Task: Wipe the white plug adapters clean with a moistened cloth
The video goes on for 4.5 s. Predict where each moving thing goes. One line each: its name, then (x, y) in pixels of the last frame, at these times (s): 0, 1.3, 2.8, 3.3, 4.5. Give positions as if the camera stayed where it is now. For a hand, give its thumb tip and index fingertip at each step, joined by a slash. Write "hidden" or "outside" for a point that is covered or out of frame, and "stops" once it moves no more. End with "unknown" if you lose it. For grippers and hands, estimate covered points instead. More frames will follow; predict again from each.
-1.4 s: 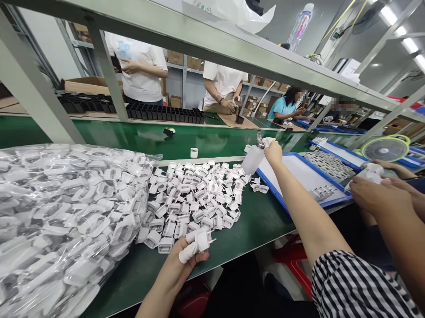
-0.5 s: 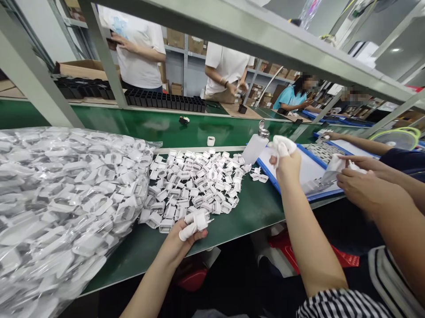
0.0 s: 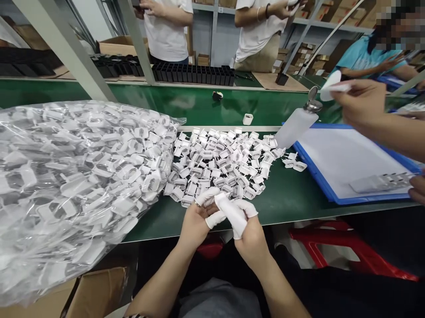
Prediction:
white wiping cloth: (232, 213) (226, 233) (237, 228) (238, 226) (244, 217)
white plug adapter: (218, 202) (222, 211) (224, 211) (226, 212) (231, 227)
left hand: (227, 215)/(219, 193) (215, 203)/(218, 185) (226, 219)/(225, 196) (224, 218)/(226, 195) (225, 220)/(240, 219)
right hand: (240, 220)/(229, 202) (218, 234)/(231, 209) (229, 226)/(222, 209) (230, 225)/(226, 207) (232, 218)/(230, 200)

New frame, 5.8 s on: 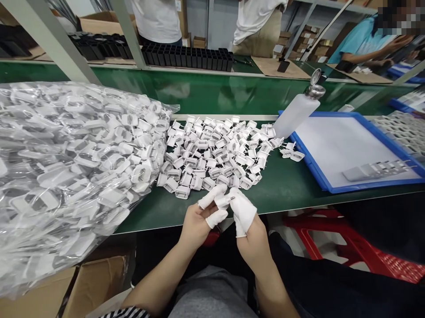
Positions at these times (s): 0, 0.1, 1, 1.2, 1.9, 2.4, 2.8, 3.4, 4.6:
white wiping cloth: (243, 210) (243, 209) (247, 209) (250, 210) (252, 211) (261, 218) (265, 216) (264, 223) (260, 215)
white plug adapter: (224, 201) (222, 200) (225, 202) (227, 203) (233, 211) (238, 218) (239, 221) (245, 220) (238, 210)
left hand: (227, 213)/(222, 186) (223, 211)/(216, 184) (226, 207)/(227, 192) (226, 209)/(230, 195) (230, 206)/(237, 201) (233, 208)/(242, 215) (235, 211)/(243, 220) (238, 211)/(246, 212) (234, 216)/(240, 204)
right hand: (238, 214)/(229, 193) (237, 215)/(227, 194) (239, 209)/(227, 198) (239, 212)/(232, 204) (246, 218)/(244, 218) (256, 230)/(250, 231) (260, 224)/(250, 219) (255, 220)/(244, 216) (255, 218)/(244, 197)

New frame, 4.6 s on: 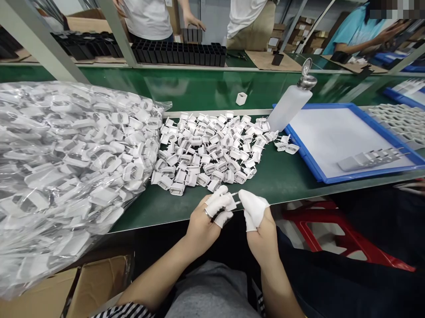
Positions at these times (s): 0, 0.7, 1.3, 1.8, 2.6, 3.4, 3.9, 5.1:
white wiping cloth: (254, 208) (251, 207) (306, 185) (347, 142) (262, 209) (227, 215) (240, 205) (229, 209)
white plug adapter: (228, 202) (228, 200) (280, 186) (309, 168) (351, 141) stops
white plug adapter: hidden hidden hidden hidden (227, 191) (217, 219) (228, 209) hidden
left hand: (228, 210)/(233, 197) (226, 202)/(226, 188) (237, 196)/(236, 178) (204, 188)/(211, 174) (234, 195)/(234, 180) (221, 230)/(232, 189) (241, 212)/(246, 205) unknown
right hand: (249, 210)/(237, 191) (244, 209)/(235, 196) (293, 181)/(294, 167) (329, 140)/(326, 132) (249, 211)/(256, 190) (233, 226)/(228, 235) (228, 216)/(218, 211) (249, 213)/(241, 222)

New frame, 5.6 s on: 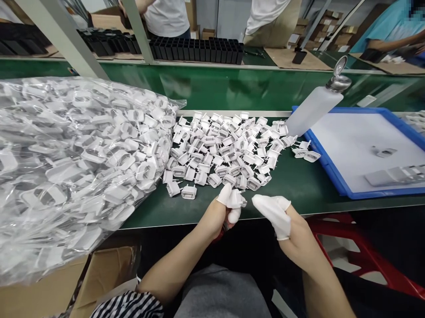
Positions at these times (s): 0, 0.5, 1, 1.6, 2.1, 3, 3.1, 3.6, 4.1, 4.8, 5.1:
white wiping cloth: (273, 214) (265, 224) (252, 249) (286, 228) (259, 226) (277, 209) (281, 211) (301, 210) (365, 126) (264, 213) (259, 222)
white plug adapter: (236, 200) (235, 212) (242, 216) (243, 224) (236, 216) (239, 207) (240, 207) (259, 203) hidden hidden hidden
left hand: (231, 180)/(241, 206) (233, 188)/(237, 220) (234, 196)/(240, 220) (244, 198)/(244, 234) (239, 192)/(234, 222) (238, 201)/(248, 198) (240, 207)/(249, 194) (248, 220)/(244, 185) (224, 189)/(228, 173) (244, 209)/(246, 198) (242, 216)/(234, 208)
right hand: (271, 221)/(251, 215) (257, 226)/(252, 231) (241, 235)/(243, 218) (266, 228)/(269, 217) (249, 220)/(251, 212) (271, 216)/(281, 210) (272, 218)/(277, 208) (282, 211)/(290, 197) (350, 141)/(349, 134) (251, 214)/(242, 206) (246, 225)/(239, 212)

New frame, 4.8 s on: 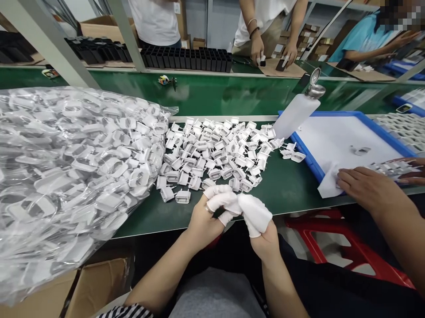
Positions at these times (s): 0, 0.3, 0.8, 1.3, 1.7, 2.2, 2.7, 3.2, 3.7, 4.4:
white wiping cloth: (255, 213) (251, 221) (249, 221) (245, 224) (251, 220) (246, 227) (254, 226) (268, 247) (259, 233) (243, 220)
white plug adapter: (233, 205) (224, 212) (229, 216) (234, 214) (232, 222) (229, 221) (239, 222) (240, 231) (248, 234) (259, 227)
left hand: (236, 210)/(237, 199) (234, 217)/(226, 210) (236, 220)/(236, 207) (229, 214)/(231, 219) (237, 219)/(232, 218) (241, 227)/(245, 216) (233, 233)/(237, 223) (233, 228)/(224, 221) (236, 238)/(245, 236) (233, 228)/(242, 232)
right hand: (243, 215)/(234, 208) (239, 225)/(231, 213) (237, 225)/(231, 221) (249, 232)/(231, 211) (249, 227)/(232, 212) (241, 223)/(231, 209) (255, 231)/(235, 228) (254, 239)/(237, 224) (259, 240)/(241, 221) (251, 233)/(232, 221)

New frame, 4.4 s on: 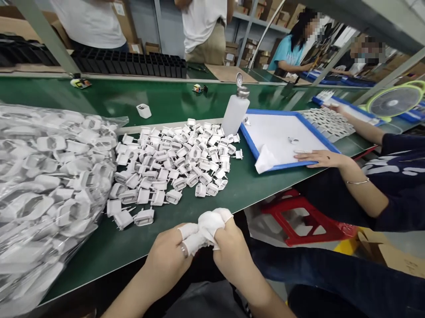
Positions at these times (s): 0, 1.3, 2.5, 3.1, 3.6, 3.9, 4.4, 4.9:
white wiping cloth: (211, 224) (288, 149) (224, 241) (239, 240) (222, 224) (243, 232) (210, 239) (248, 240)
white plug adapter: (201, 237) hidden (282, 147) stops
white plug adapter: hidden (194, 193) (216, 220) (215, 237) (212, 215) (204, 215) (204, 214) (203, 218)
left hand: (198, 238)/(208, 238) (200, 201)/(195, 194) (206, 222)/(217, 204) (208, 220)/(229, 221) (207, 218)/(213, 203) (196, 204)/(207, 195) (195, 208)/(202, 199) (195, 208)/(207, 202)
right hand: (220, 236)/(201, 229) (277, 156)/(270, 154) (221, 235)/(220, 223) (235, 233)/(223, 228) (222, 225)/(210, 205) (233, 233)/(231, 214) (210, 241)/(205, 223) (239, 238)/(231, 232)

